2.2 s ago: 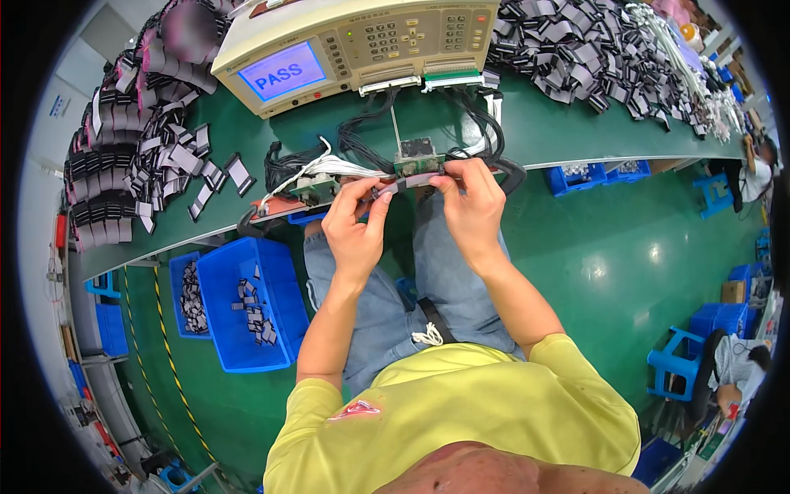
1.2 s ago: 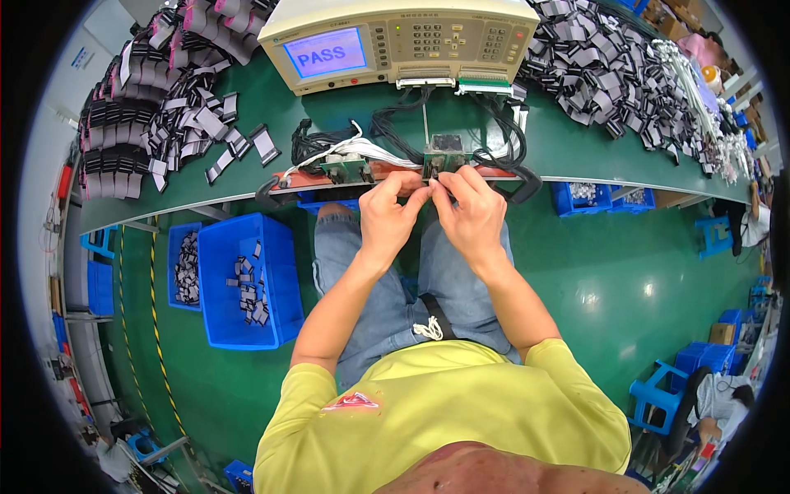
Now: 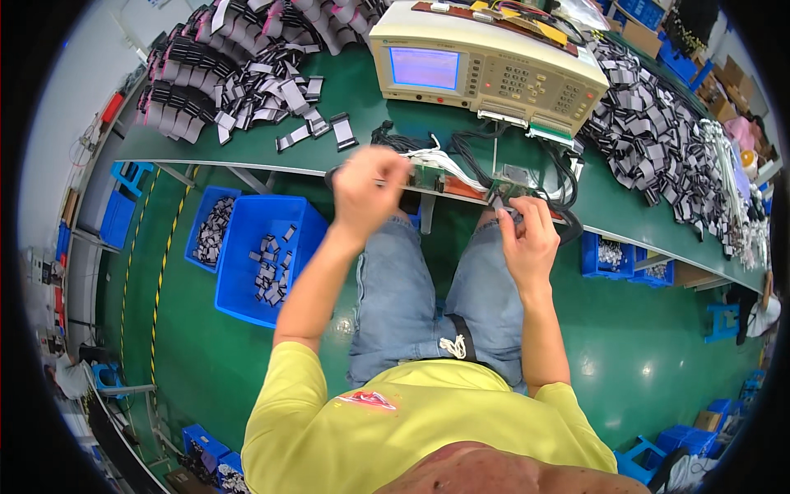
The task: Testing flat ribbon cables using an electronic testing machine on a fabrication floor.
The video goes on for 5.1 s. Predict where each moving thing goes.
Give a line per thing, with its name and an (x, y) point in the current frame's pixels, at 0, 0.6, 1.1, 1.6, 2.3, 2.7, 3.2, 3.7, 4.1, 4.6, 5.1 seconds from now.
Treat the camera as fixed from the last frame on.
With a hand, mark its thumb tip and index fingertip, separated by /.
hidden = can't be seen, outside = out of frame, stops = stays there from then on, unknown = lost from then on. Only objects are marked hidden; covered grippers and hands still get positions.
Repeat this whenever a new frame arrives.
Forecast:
grey ribbon cable with black connectors: (501, 206) (496, 202) (496, 202) (495, 200) (636, 236) hidden hidden hidden hidden hidden hidden
grey ribbon cable with black connectors: (343, 131) (344, 116) (336, 113) (341, 113) (330, 118) (334, 119) (330, 117) (469, 236) (479, 245) (481, 233) (492, 214)
left hand: (405, 163)/(400, 162) (342, 123)/(338, 119) (336, 120)/(342, 108) (342, 122)/(347, 111) (324, 133)/(328, 123) (326, 134)/(330, 124) (309, 125)/(313, 120) (428, 228)/(448, 224) (439, 237)/(459, 232) (457, 235)/(452, 229) (466, 224)/(467, 203)
right hand: (502, 212)/(512, 205) (498, 212)/(508, 205) (489, 217)/(504, 215) (486, 213)/(501, 213) (635, 236)/(638, 254) (684, 167)/(699, 163) (578, 256)/(581, 252) (480, 249)/(486, 221) (473, 260)/(482, 229) (500, 255)/(507, 242) (514, 225)/(529, 213)

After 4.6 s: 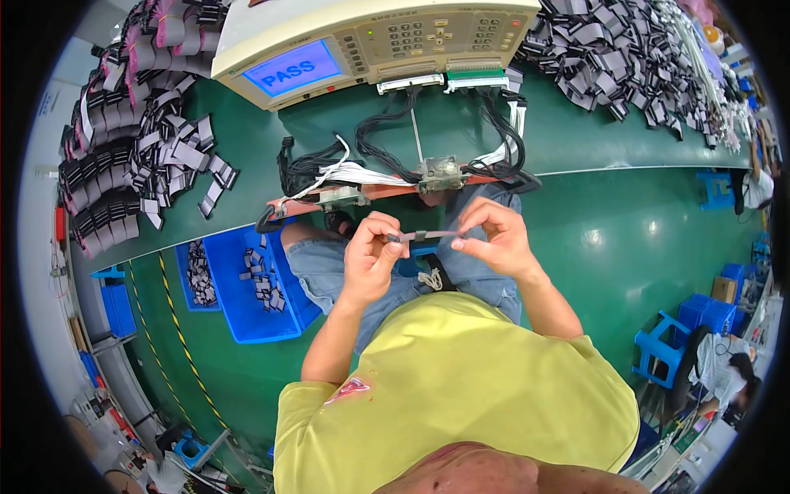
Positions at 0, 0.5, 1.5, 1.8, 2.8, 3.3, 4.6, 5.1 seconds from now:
grey ribbon cable with black connectors: (425, 235) (432, 206) (430, 200) (430, 198) (421, 222) (435, 217) (424, 193) (427, 193)
left hand: (401, 245)/(396, 236) (410, 218)/(402, 199) (406, 216)/(400, 201) (407, 215)/(400, 200) (417, 225)/(416, 211) (433, 222)/(433, 211) (422, 203)/(416, 197) (420, 199)/(415, 196)
right hand: (454, 244)/(458, 227) (461, 203)/(474, 188) (456, 199)/(469, 191) (458, 192)/(471, 187) (419, 233)/(430, 223) (432, 224)/(446, 220) (425, 199)/(436, 201) (421, 197)/(440, 202)

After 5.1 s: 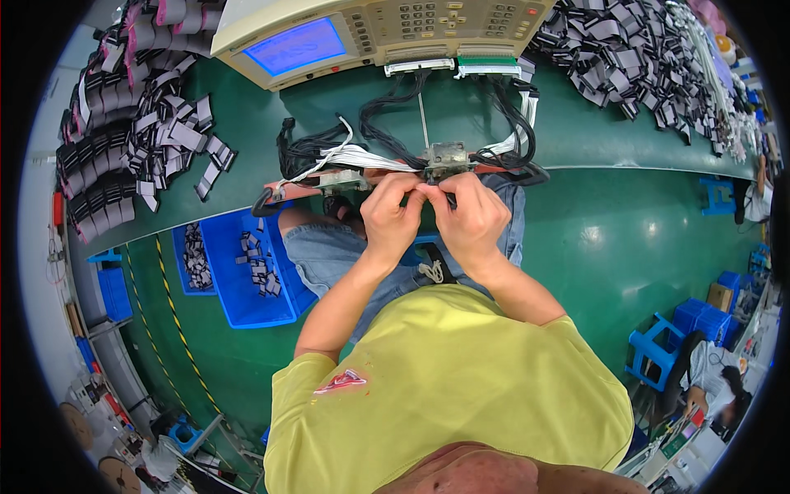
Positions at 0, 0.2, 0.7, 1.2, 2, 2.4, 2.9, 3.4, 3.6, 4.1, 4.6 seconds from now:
grey ribbon cable with black connectors: (430, 180) (426, 177) (445, 186) (441, 184) (437, 174) (430, 168) (555, 187) hidden hidden hidden hidden
grey ribbon cable with black connectors: (207, 182) (207, 182) (207, 182) (205, 177) (221, 150) (217, 144) (213, 151) (211, 154) (198, 205) (432, 264) (421, 270)
left hand: (422, 186)/(417, 183) (421, 181)/(416, 179) (263, 171)/(253, 171) (207, 182)/(197, 179) (212, 147)/(210, 150) (208, 145)/(206, 146) (203, 155)/(202, 158) (195, 158)/(197, 160) (189, 212)/(194, 206) (411, 249)/(415, 246) (409, 277)/(407, 268)
right hand: (423, 184)/(443, 190) (424, 178)/(447, 187) (446, 197)/(458, 189) (447, 195)/(455, 187) (431, 188)/(448, 183) (429, 182)/(446, 188) (559, 186)/(569, 193) (596, 107)/(615, 94) (543, 196)/(552, 186) (442, 266)/(445, 236) (446, 261)/(451, 256)

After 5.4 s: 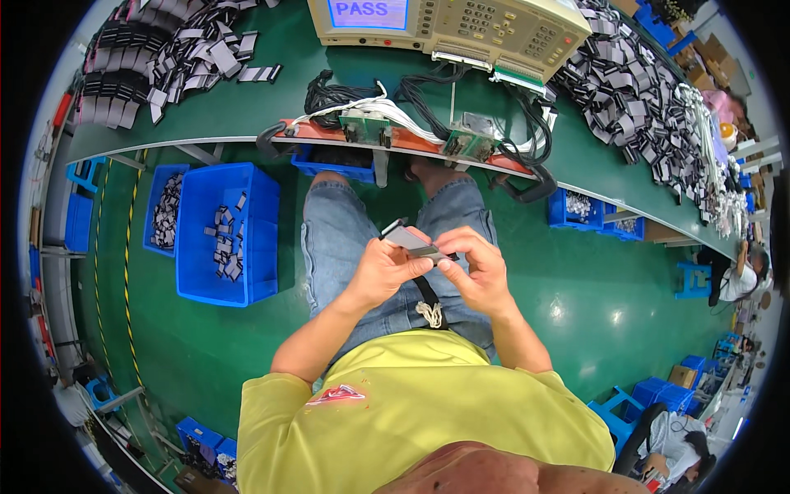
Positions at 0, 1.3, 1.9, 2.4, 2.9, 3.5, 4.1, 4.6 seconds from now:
grey ribbon cable with black connectors: (415, 245) (450, 204) (455, 158) stops
left hand: (428, 265)/(429, 244) (427, 207)/(418, 195) (429, 158)/(425, 136) (430, 158)/(428, 134) (430, 162)/(427, 137) stops
right hand: (438, 264)/(440, 251) (472, 211)/(486, 200) (481, 164)/(495, 159) stops

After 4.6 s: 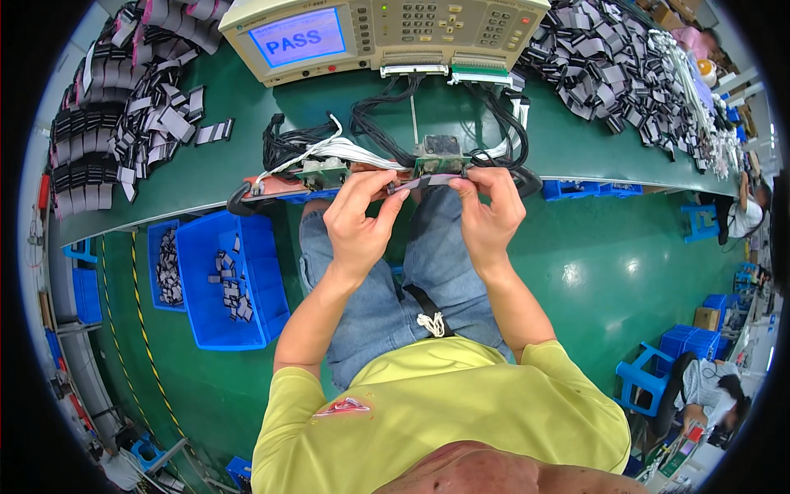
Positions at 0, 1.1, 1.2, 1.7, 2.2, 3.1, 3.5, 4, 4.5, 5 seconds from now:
grey ribbon cable with black connectors: (426, 180) (415, 182) (415, 182) (415, 176) (418, 179) (431, 183) (433, 179) (430, 182) (423, 177) (484, 240)
left hand: (402, 193)/(393, 171) (410, 192)/(403, 175) (409, 192)/(402, 176) (410, 186)/(407, 172) (412, 188)/(407, 175) (254, 119)/(240, 110) (243, 121)/(231, 121) (240, 119)/(230, 120) (233, 121)/(224, 125) (227, 124)/(220, 127)
right hand: (453, 177)/(471, 175) (419, 190)/(429, 190) (420, 189)/(430, 190) (421, 183)/(430, 182) (421, 183)/(431, 184) (429, 193)/(441, 184) (431, 189)/(443, 183) (427, 195)/(447, 194) (422, 190)/(436, 193) (481, 251)/(501, 258)

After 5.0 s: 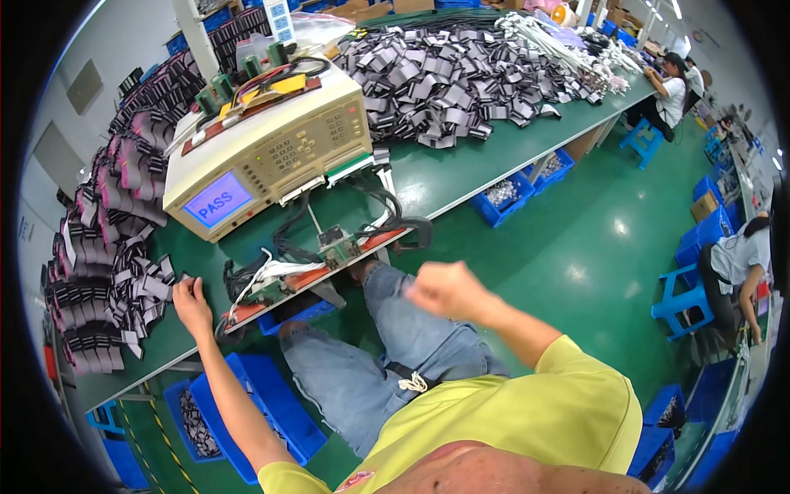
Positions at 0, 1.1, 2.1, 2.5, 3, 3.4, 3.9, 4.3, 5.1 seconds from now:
grey ribbon cable with black connectors: (186, 282) (355, 325) (338, 270) (338, 270) (339, 268) (335, 283) (335, 273) (332, 267) (344, 270)
left hand: (197, 281)/(193, 285) (318, 338)/(332, 326) (332, 283)/(319, 273) (331, 283)/(317, 272) (332, 282)/(317, 272) (336, 293)/(324, 278) (344, 278)/(332, 269) (342, 275)/(328, 266) (244, 271)/(228, 271)
right hand: (410, 297)/(431, 294) (400, 314)/(390, 290) (365, 257)/(370, 246) (365, 256)/(369, 247) (366, 252)/(372, 243) (354, 274)/(355, 254) (341, 275)/(347, 269) (339, 268)/(345, 264) (348, 272)/(352, 258)

